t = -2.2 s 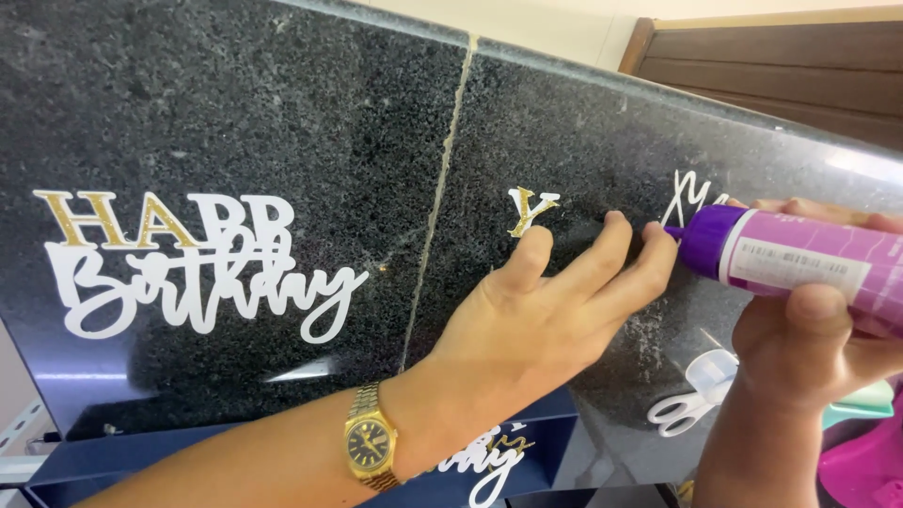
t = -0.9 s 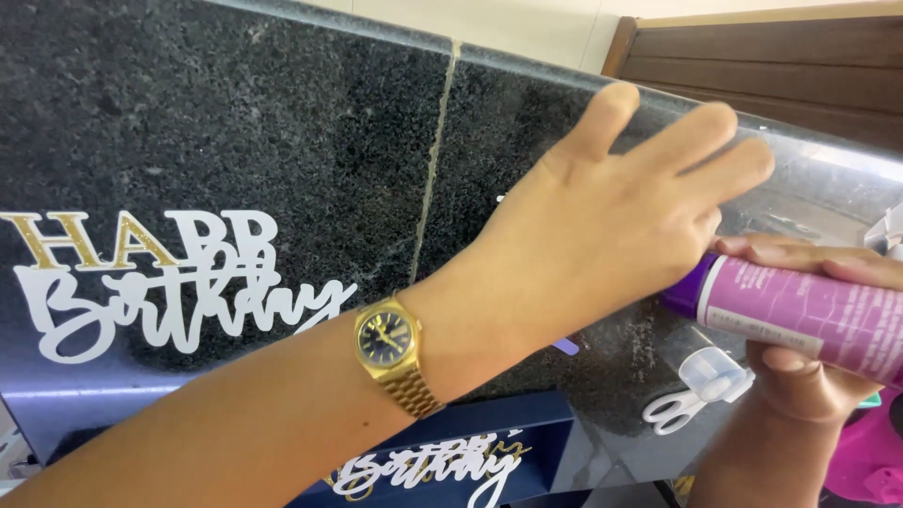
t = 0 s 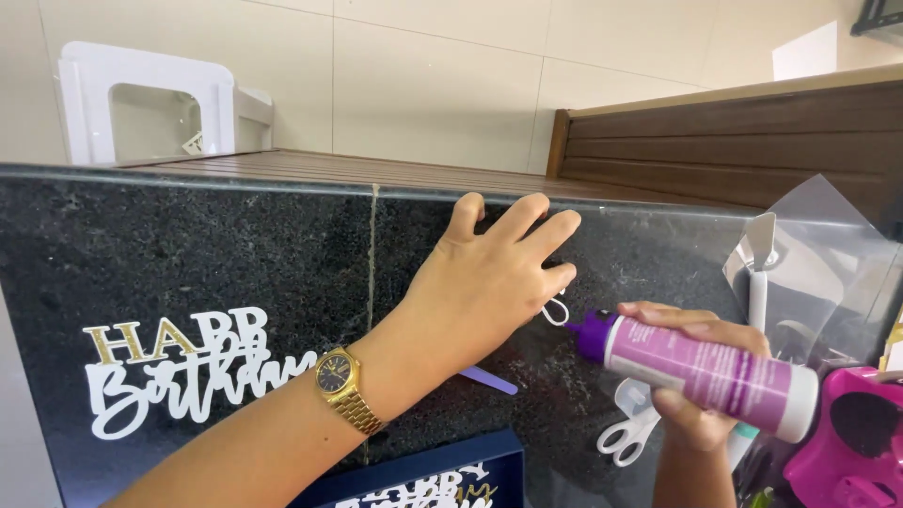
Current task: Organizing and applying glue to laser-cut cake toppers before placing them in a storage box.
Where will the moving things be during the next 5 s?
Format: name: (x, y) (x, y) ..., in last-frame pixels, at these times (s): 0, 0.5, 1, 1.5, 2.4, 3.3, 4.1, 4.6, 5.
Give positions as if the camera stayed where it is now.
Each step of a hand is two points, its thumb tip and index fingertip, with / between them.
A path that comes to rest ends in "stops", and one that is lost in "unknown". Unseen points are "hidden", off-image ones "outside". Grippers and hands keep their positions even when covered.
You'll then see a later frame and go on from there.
purple glue bottle: (698, 370) (730, 358) (743, 313) (667, 315) (701, 332) stops
gold script 'ay' cutout with white back: (556, 305) (560, 289) (560, 289) (555, 284) (543, 291) (490, 231) (474, 214) stops
left hand: (525, 271)/(546, 279) (517, 268)/(553, 264) (492, 266)/(541, 266) (515, 345)/(557, 276) (539, 300)/(514, 319) (518, 183)/(501, 214) (475, 189)/(475, 203) (495, 175)/(494, 192) (474, 179)/(481, 192)
right hand: (650, 392)/(687, 336) (689, 358)/(729, 321) (715, 309)/(731, 300) (661, 325)/(750, 291) (566, 314)/(582, 282) (515, 255)/(546, 205) (509, 231)/(525, 202) (493, 251)/(520, 202) (499, 255)/(520, 209)

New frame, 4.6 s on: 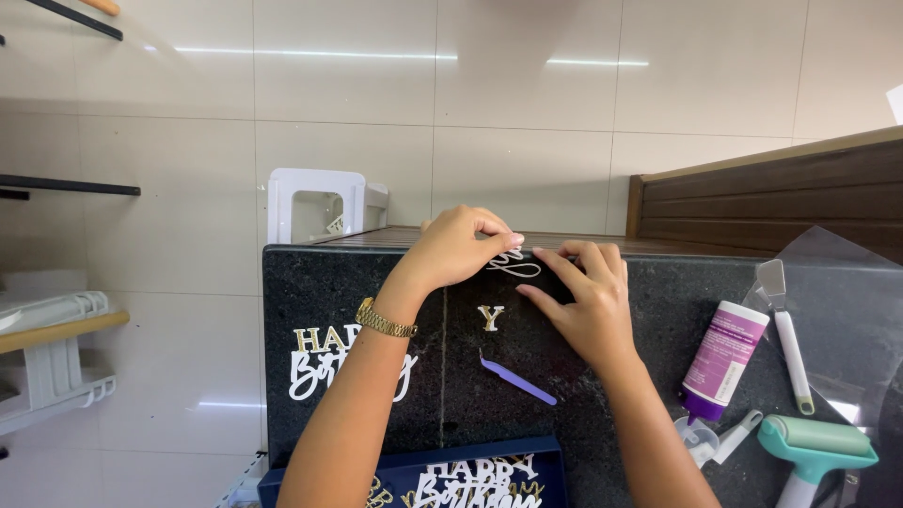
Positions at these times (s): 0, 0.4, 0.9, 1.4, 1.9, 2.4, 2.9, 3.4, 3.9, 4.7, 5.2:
gold script 'ay' cutout with white back: (512, 261) (513, 262) (515, 267) (513, 269) (527, 290) (556, 363) (503, 363) (394, 365) (398, 351) stops
white Happy Birthday topper with gold HA: (339, 361) (339, 361) (339, 361) (339, 361) (339, 361) (339, 361) (339, 361) (337, 346) stops
left hand: (515, 236)/(520, 247) (508, 239)/(516, 247) (500, 255)/(512, 253) (504, 265)/(512, 260) (528, 286)/(529, 288) (562, 342)/(541, 381) (383, 361)/(410, 286) (340, 365)/(338, 341) (347, 359)/(352, 338) (349, 361)/(361, 347) (349, 363)/(360, 350)
right hand: (524, 284)/(539, 252) (528, 287)/(539, 257) (536, 283)/(540, 257) (533, 281)/(537, 257) (581, 285)/(539, 309) (567, 359)/(542, 379) (514, 389)/(509, 382) (388, 381)/(397, 371) (393, 367)/(401, 360) (392, 367)/(403, 359) (396, 379)/(400, 368)

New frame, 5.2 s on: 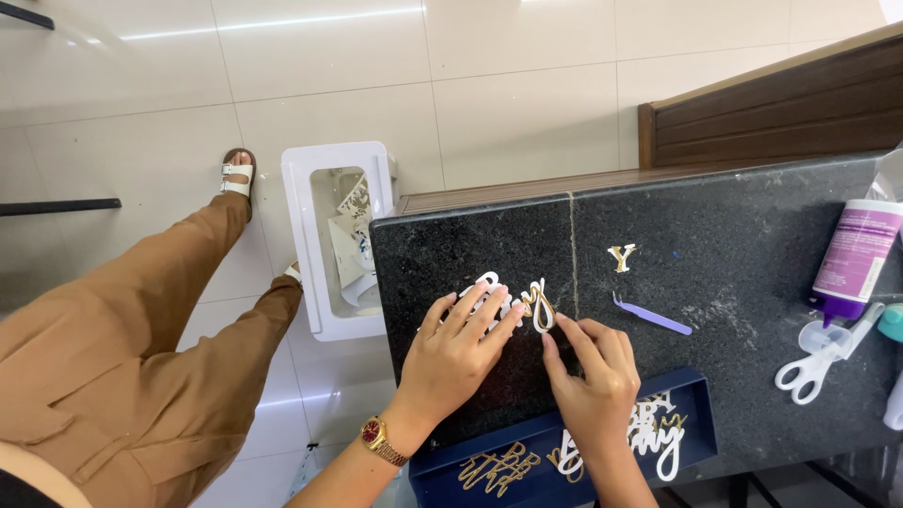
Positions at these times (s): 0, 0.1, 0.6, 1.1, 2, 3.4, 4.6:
left hand: (505, 325)/(517, 308) (504, 326)/(518, 307) (507, 327)/(521, 306) (505, 329)/(524, 301) (501, 332)/(518, 315) (518, 344)/(538, 324) (514, 347)/(535, 321)
right hand: (550, 333)/(556, 320) (549, 336)/(557, 316) (544, 341)/(550, 322) (542, 341)/(549, 322) (551, 331)/(533, 305) (557, 363)/(546, 339) (552, 341)/(545, 303)

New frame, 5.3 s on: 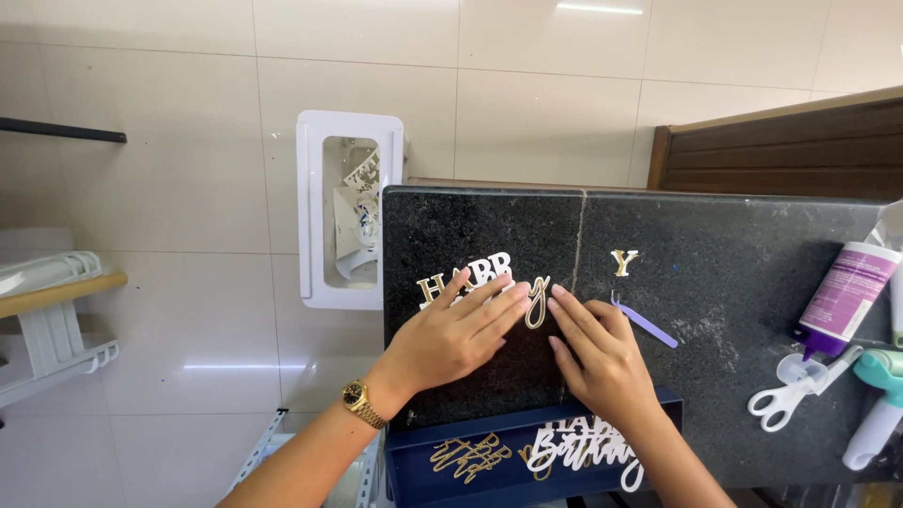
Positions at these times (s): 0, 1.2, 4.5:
gold script 'ay' cutout with white back: (535, 302) (531, 299) (543, 325)
white Happy Birthday topper with gold HA: (477, 291) (477, 292) (498, 312)
left hand: (505, 331)/(526, 302) (500, 342)/(525, 320) outside/(459, 491)
right hand: (552, 335)/(551, 300) (546, 354)/(536, 328) unknown

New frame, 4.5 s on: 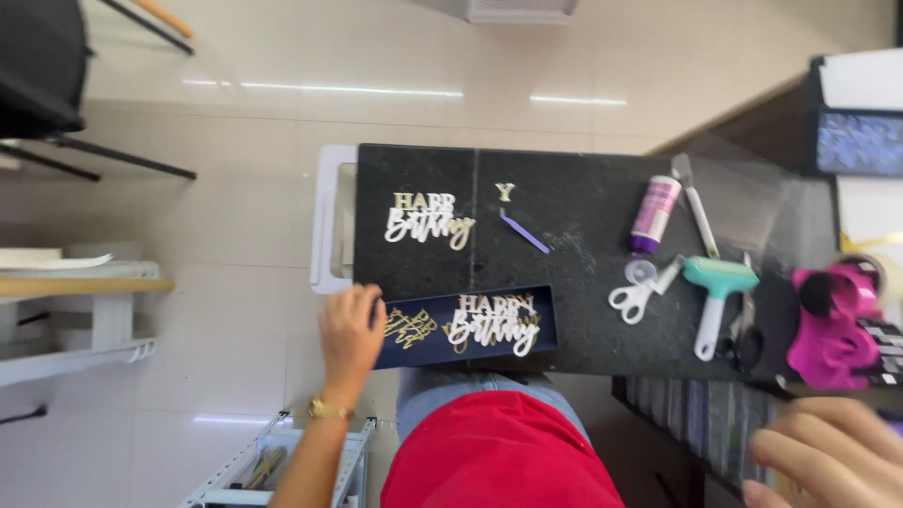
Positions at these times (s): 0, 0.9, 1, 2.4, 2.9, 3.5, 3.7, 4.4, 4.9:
bunch of gold letter cutouts: (411, 327) (418, 333) (426, 334) (345, 301) (349, 321) (320, 307) (302, 315) (285, 319) (287, 318)
left hand: (382, 300)/(381, 285) (427, 339)/(408, 331) (437, 340)/(418, 324) (321, 344)/(333, 295) (328, 364)/(341, 312) (316, 332)/(319, 305) (298, 334)/(299, 310) (280, 334)/(279, 311) (285, 336)/(285, 313)

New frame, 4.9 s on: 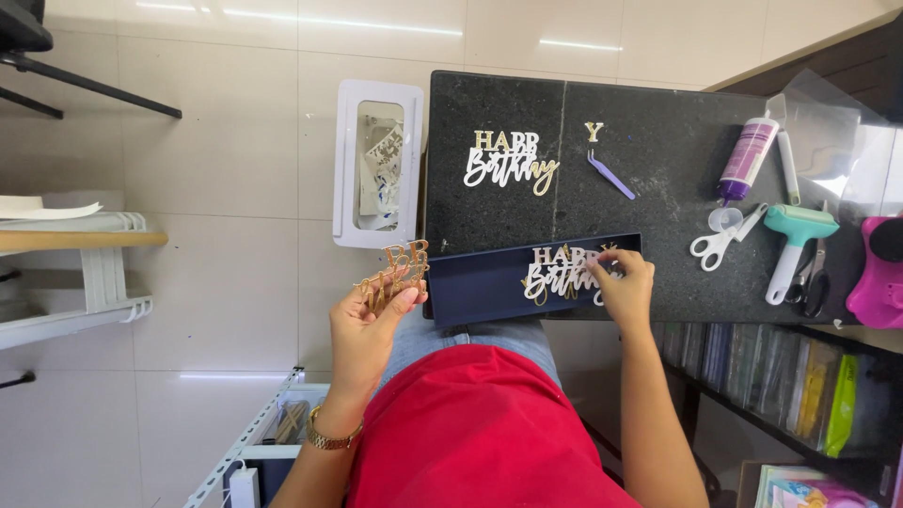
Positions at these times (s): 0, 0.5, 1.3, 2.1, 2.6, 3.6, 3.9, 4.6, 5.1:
bunch of gold letter cutouts: (394, 272) (400, 273) (539, 322) (535, 269) (508, 254) (442, 262) (438, 257) (426, 259) (434, 257)
all-white Happy Birthday topper: (566, 272) (577, 268) (591, 264) (586, 268) (583, 267) (633, 242) (631, 233) (688, 207) (672, 203)
left hand: (416, 292)/(407, 267) (422, 291)/(414, 265) (534, 321)/(534, 322) (538, 283)/(540, 287) (524, 281)/(523, 257) (434, 269)/(452, 264) (425, 265)/(445, 259) (413, 268)/(431, 259) (425, 268)/(440, 260)
right hand: (587, 268)/(601, 262) (612, 265)/(619, 257) (623, 256)/(625, 250) (623, 254)/(623, 250) (620, 253)/(619, 251) (678, 231)/(674, 227) (683, 229)/(681, 227) (730, 199)/(733, 193) (603, 252)/(606, 249)

